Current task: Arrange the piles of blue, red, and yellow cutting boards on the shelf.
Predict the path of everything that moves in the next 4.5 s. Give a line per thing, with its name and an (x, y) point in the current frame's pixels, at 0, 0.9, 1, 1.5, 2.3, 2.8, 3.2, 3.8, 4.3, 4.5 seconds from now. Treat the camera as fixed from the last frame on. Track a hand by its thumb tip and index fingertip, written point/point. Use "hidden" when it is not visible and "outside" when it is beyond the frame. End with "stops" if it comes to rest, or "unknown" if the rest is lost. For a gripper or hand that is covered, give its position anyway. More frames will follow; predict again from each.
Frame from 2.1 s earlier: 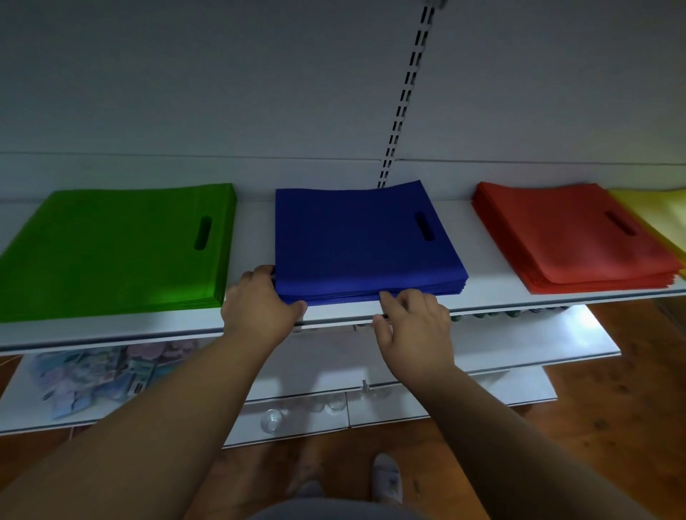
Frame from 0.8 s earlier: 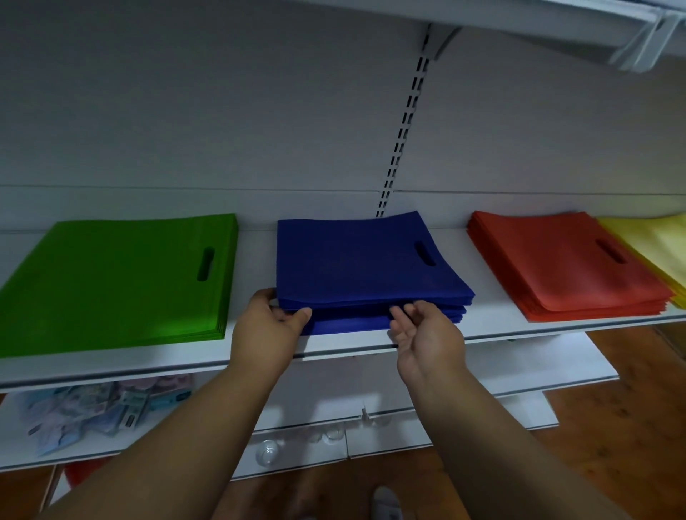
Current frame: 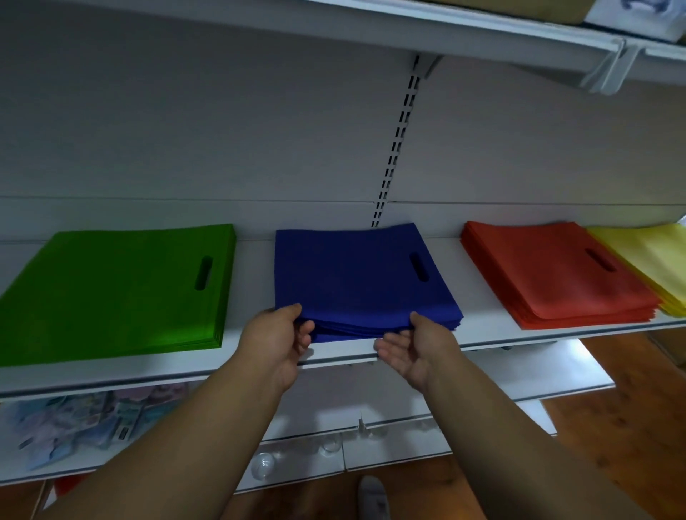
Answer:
left hand: (297, 306)/(300, 306) (300, 319)/(302, 319) (300, 311)/(301, 308) (311, 282)/(317, 280) (312, 308)/(301, 295) (310, 327)/(300, 279) (308, 334)/(302, 297) (312, 338)/(303, 294) (289, 285)/(281, 272) (295, 290)/(275, 277)
right hand: (405, 314)/(391, 331) (442, 309)/(445, 320) (445, 310)/(443, 312) (403, 307)/(394, 324) (408, 306)/(405, 310) (432, 330)/(431, 295) (434, 325)/(432, 284) (432, 330)/(434, 284) (452, 270)/(426, 283) (428, 295)/(428, 280)

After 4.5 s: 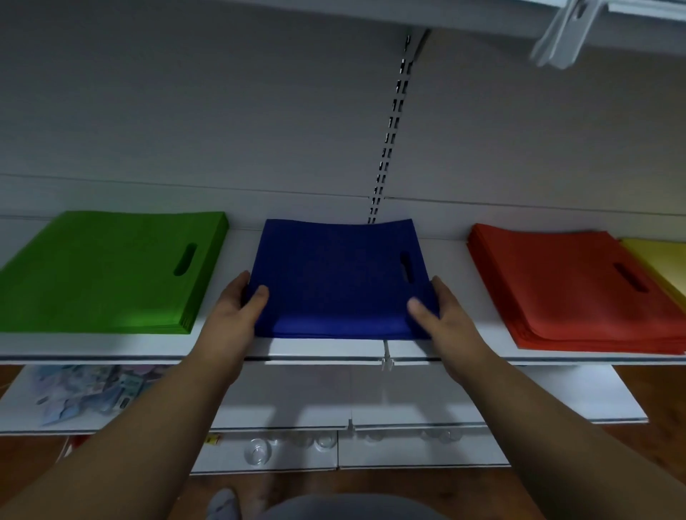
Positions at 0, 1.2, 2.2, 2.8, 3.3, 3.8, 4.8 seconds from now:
stack of blue bags with cut-out handles: (343, 278) (331, 273) (329, 270) (334, 272) (338, 279) stops
left hand: (262, 285)/(248, 269) (258, 274)/(285, 280) (268, 289)/(280, 292) (263, 297)/(271, 286) (269, 273)/(273, 278) (260, 269)/(272, 253) (256, 236)/(271, 235)
right hand: (403, 302)/(411, 285) (319, 329)/(330, 298) (310, 302)/(290, 322) (402, 292)/(409, 285) (425, 284)/(416, 295) (408, 258)/(404, 271) (433, 225)/(404, 232)

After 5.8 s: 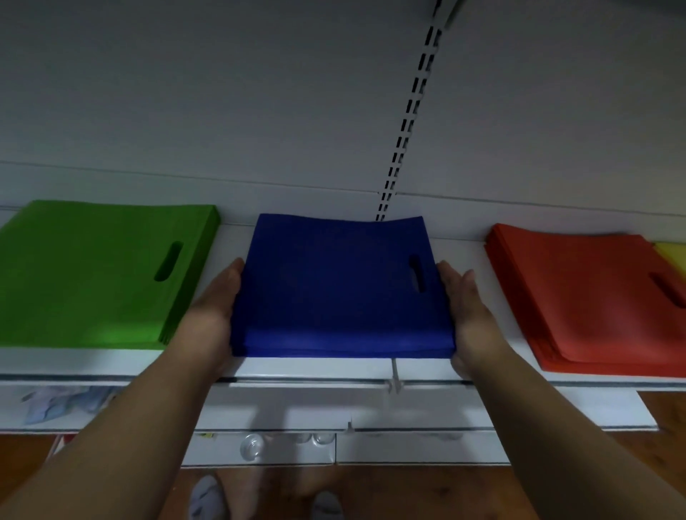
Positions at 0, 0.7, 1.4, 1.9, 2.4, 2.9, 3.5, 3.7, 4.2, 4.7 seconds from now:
left hand: (260, 273)/(271, 291) (249, 277)/(267, 274) (316, 302)/(311, 262) (309, 281)/(312, 252) (303, 261)/(293, 227) (302, 258)/(293, 224) (303, 257)/(295, 224) (305, 258)/(297, 224) (304, 258)/(295, 225) (314, 281)/(321, 252)
right hand: (467, 270)/(426, 267) (440, 272)/(416, 279) (357, 289)/(366, 257) (333, 268)/(340, 241) (317, 248)/(310, 226) (328, 253)/(342, 223) (349, 249)/(401, 223) (366, 243)/(413, 224) (330, 283)/(345, 245) (329, 296)/(337, 260)

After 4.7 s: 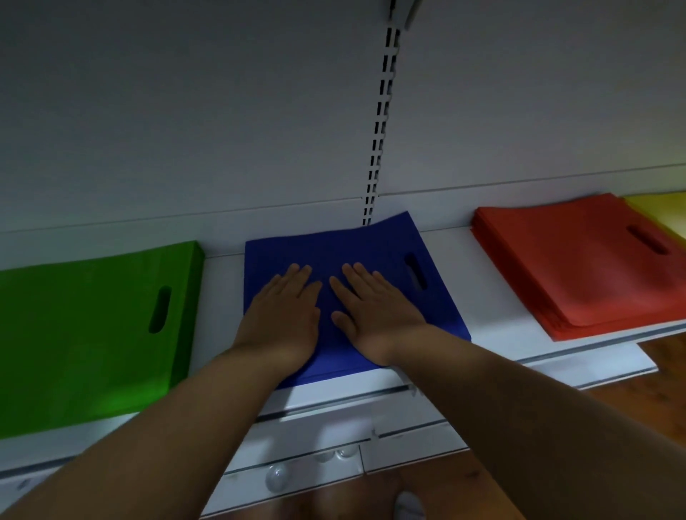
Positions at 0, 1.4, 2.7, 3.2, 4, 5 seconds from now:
stack of blue bags with cut-out handles: (343, 298) (344, 298) (325, 298) stops
stack of red bags with cut-out handles: (585, 262) (585, 262) (604, 262) (561, 259) (546, 268) (556, 269)
left hand: (317, 299)/(317, 268) (331, 321)/(316, 282) (586, 284)/(595, 290) (525, 287)/(537, 280) (518, 256)/(510, 269) (531, 228)/(482, 237)
right hand: (334, 311)/(334, 272) (403, 273)/(420, 236) (595, 337)/(587, 304) (677, 296)/(685, 261) (639, 235)/(619, 248) (659, 210)/(637, 228)

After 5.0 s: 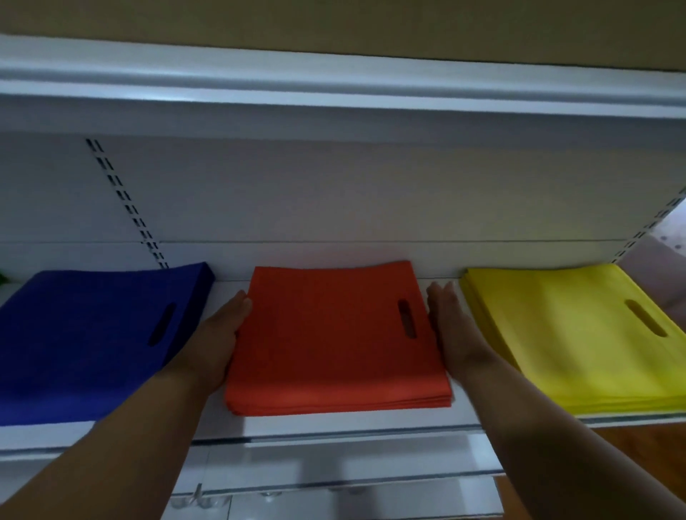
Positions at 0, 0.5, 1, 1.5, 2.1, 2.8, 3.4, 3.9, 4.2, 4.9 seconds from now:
left hand: (254, 292)/(255, 292) (258, 299)/(258, 290) (270, 415)/(255, 334) (274, 408)/(259, 339) (268, 409)/(254, 344) (288, 403)/(277, 368) (294, 401)/(283, 362) (289, 363)/(285, 362) (280, 370)/(284, 364) (282, 403)/(283, 380)
right hand: (435, 288)/(402, 305) (426, 294)/(407, 302) (408, 408)/(438, 326) (391, 402)/(414, 332) (367, 407)/(384, 363) (358, 406)/(370, 375) (350, 405)/(345, 416) (331, 408)/(324, 404) (384, 392)/(378, 390) (413, 378)/(407, 392)

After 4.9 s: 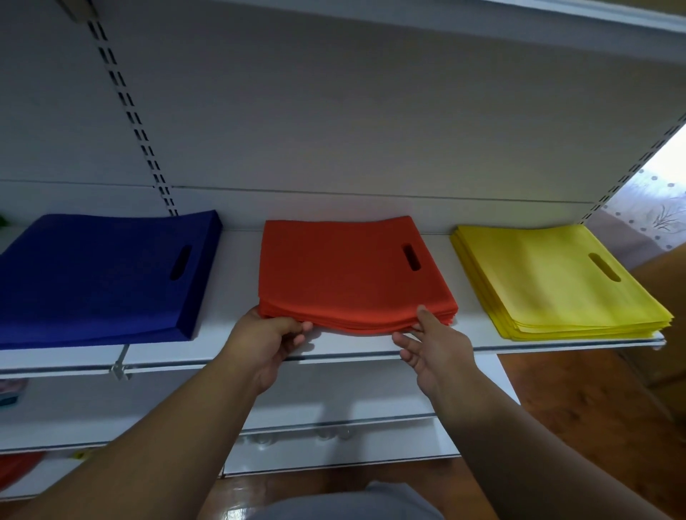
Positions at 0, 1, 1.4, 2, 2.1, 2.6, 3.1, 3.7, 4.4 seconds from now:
left hand: (302, 328)/(301, 311) (335, 324)/(325, 306) (336, 326)/(324, 303) (335, 325)/(322, 304) (335, 325)/(323, 305) (330, 321)/(322, 308) (324, 320)/(312, 305) (292, 331)/(278, 290) (290, 334)/(284, 295)
right hand: (416, 307)/(410, 322) (382, 323)/(386, 320) (377, 327)/(365, 338) (380, 311)/(371, 318) (378, 315)/(371, 320) (380, 309)/(362, 327) (406, 298)/(406, 303) (418, 329)/(423, 296) (423, 325)/(420, 287)

